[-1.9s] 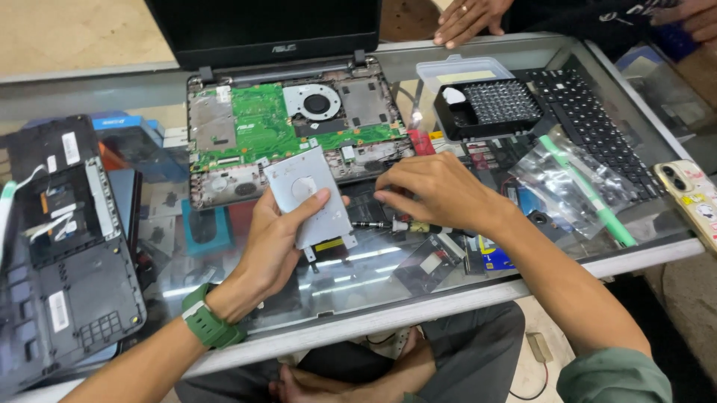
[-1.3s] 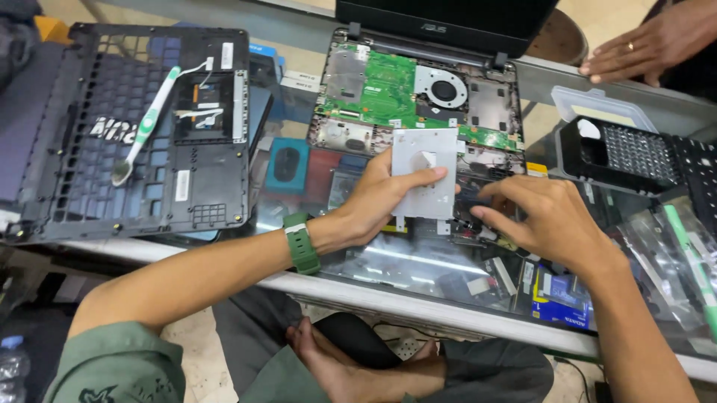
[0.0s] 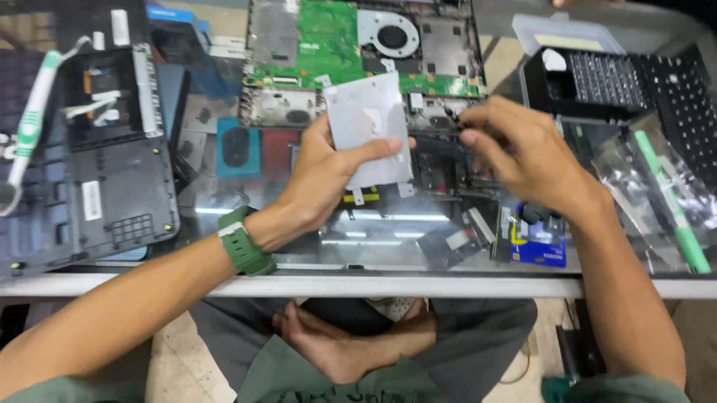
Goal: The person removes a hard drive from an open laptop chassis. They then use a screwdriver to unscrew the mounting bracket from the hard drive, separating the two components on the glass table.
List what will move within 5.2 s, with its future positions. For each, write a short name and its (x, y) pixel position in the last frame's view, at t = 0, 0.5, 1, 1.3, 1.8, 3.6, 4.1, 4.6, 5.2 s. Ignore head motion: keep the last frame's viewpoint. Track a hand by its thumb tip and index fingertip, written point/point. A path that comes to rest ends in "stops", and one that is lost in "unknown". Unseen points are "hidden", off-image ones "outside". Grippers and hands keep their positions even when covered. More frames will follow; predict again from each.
hard drive in silver metal bracket: (369, 131) (379, 144) (369, 130) (364, 129) (345, 117) (322, 147) (369, 127) (365, 132) (364, 131)
precision screwdriver: (470, 132) (479, 147) (488, 164) (494, 175) (486, 166) (655, 135) hidden hidden (469, 196)
left hand: (400, 144)/(384, 110) (403, 140)/(398, 112) (401, 144)/(384, 104) (397, 136)/(388, 118) (375, 120)/(363, 95) (344, 135)/(344, 134) (395, 141)/(369, 98) (397, 140)/(378, 107) (397, 144)/(374, 103)

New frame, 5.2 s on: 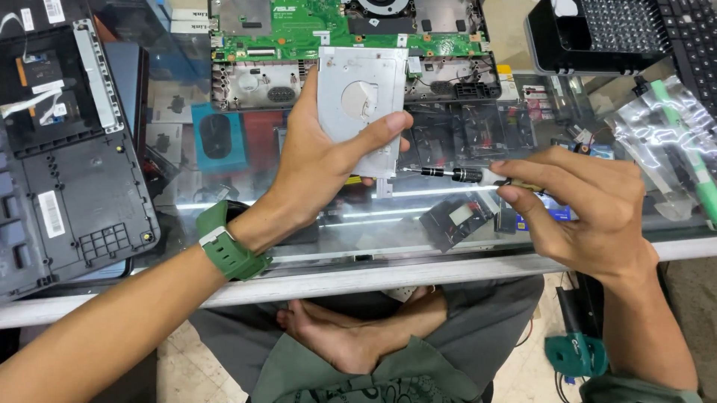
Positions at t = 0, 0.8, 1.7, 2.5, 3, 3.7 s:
precision screwdriver: (484, 176) (476, 184) (470, 175) (469, 172) (464, 171) (484, 176)
left hand: (402, 123)/(369, 76) (403, 125)/(369, 83) (392, 117)/(312, 75) (389, 112)/(355, 85) (393, 114)/(357, 84) (396, 146)/(351, 82)
right hand: (499, 185)/(499, 170) (486, 183)/(516, 207) (476, 158)/(481, 177) (486, 170)/(477, 163) (466, 178)/(471, 162) (553, 189)/(563, 151)

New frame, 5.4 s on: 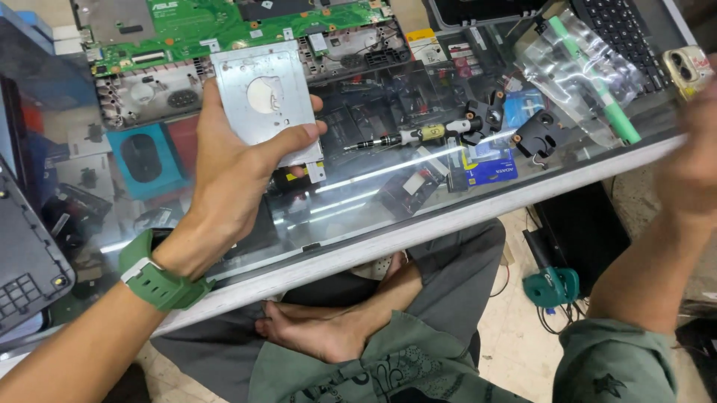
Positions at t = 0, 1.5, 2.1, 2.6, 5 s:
hard drive in silver metal bracket: (268, 104) (275, 104) (219, 78) (269, 66) (274, 101)
phone in sticker-covered case: (691, 74) hidden hidden hidden (666, 42)
left hand: (320, 128)/(261, 75) (317, 121)/(276, 80) (251, 85)/(213, 56) (290, 100)/(255, 70) (278, 87)/(275, 73)
right hand: (695, 118)/(678, 98) (335, 137)/(329, 136) (342, 201)/(309, 211) (404, 119)/(383, 127) (630, 42)/(666, 28)

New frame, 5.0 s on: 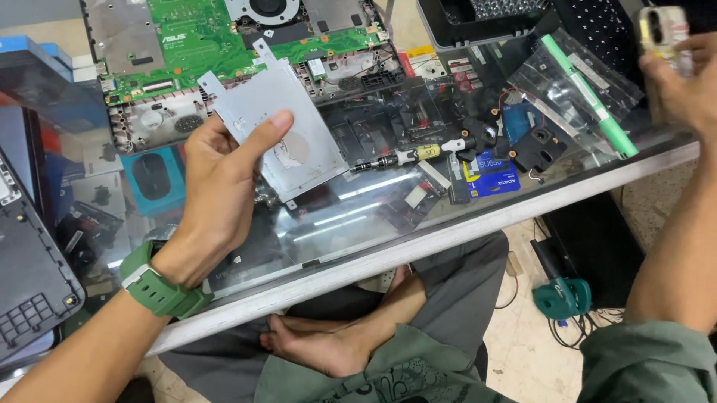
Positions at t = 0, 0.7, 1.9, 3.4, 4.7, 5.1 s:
hard drive in silver metal bracket: (280, 132) (248, 123) (284, 138) (292, 143) stops
precision screwdriver: (410, 156) (406, 157) (388, 74) (396, 75) (417, 68) (418, 69)
phone in sticker-covered case: (667, 58) (611, 42) stops
left hand: (283, 120)/(280, 106) (253, 102)/(258, 86) (287, 115)/(284, 93) (300, 121)/(301, 102) stops
right hand: (630, 58)/(665, 44) (430, 160)/(422, 130) (408, 91)/(397, 70) (411, 91)/(425, 90) (423, 107)/(421, 84) (421, 99)/(406, 88)

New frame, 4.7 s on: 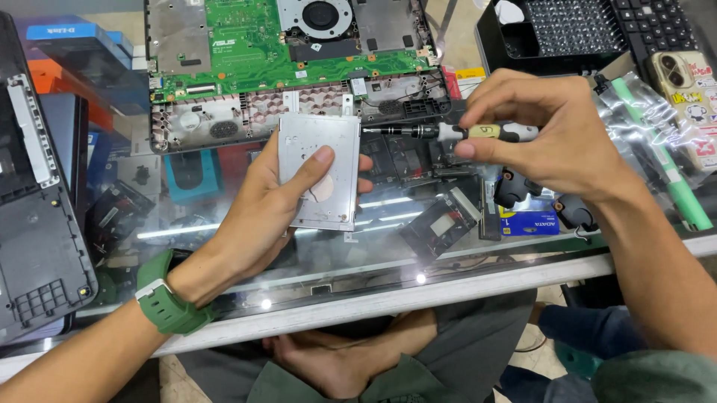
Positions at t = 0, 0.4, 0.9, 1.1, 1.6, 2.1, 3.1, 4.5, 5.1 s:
hard drive in silver metal bracket: (319, 171) (317, 169) (280, 146) (277, 144) (267, 142) (276, 147) (266, 142) (269, 148) (278, 148)
precision screwdriver: (450, 132) (451, 137) (419, 172) (407, 181) (441, 191) (441, 191) (405, 159) (380, 182) (397, 178)
left hand: (330, 153)/(338, 131) (328, 150)/(335, 128) (287, 123)/(294, 102) (280, 119)/(291, 101) (270, 119)/(280, 99) (281, 122)/(289, 104) (311, 143)/(283, 104) (294, 132)/(285, 108) (303, 134)/(289, 111)
right hand: (457, 151)/(459, 126) (457, 143)/(442, 128) (432, 180)/(424, 157) (429, 185)/(417, 164) (365, 186)/(356, 177) (509, 98)/(503, 96) (451, 157)/(449, 134) (407, 177)/(401, 153) (404, 183)/(414, 160)

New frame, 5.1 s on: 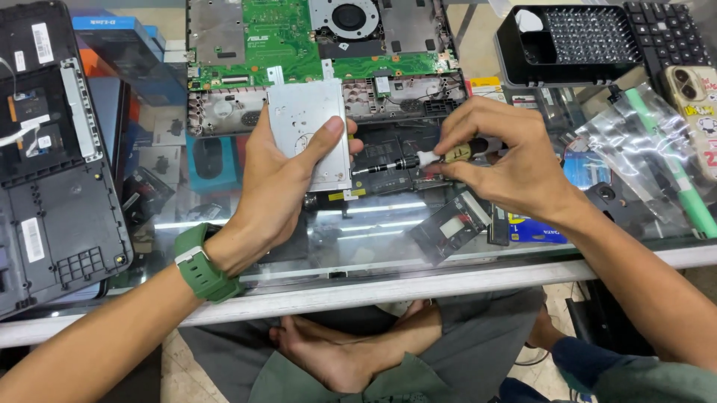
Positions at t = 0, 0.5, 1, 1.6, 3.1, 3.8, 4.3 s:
hard drive in silver metal bracket: (309, 134) (310, 136) (313, 136) (313, 138) (288, 124) (331, 139) (349, 148)
precision screwdriver: (427, 159) (431, 164) (432, 166) (427, 169) (423, 178) (423, 178) hidden
left hand: (335, 121)/(320, 102) (340, 123)/(320, 100) (342, 124)/(323, 100) (342, 123)/(324, 103) (310, 107)/(296, 82) (283, 99)/(358, 100) (303, 106)/(366, 105)
right hand: (424, 175)/(435, 153) (435, 164)/(435, 171) (439, 154)/(439, 167) (439, 174)/(427, 163) (424, 135)/(418, 129) (518, 82)/(513, 73) (352, 209)/(341, 126)

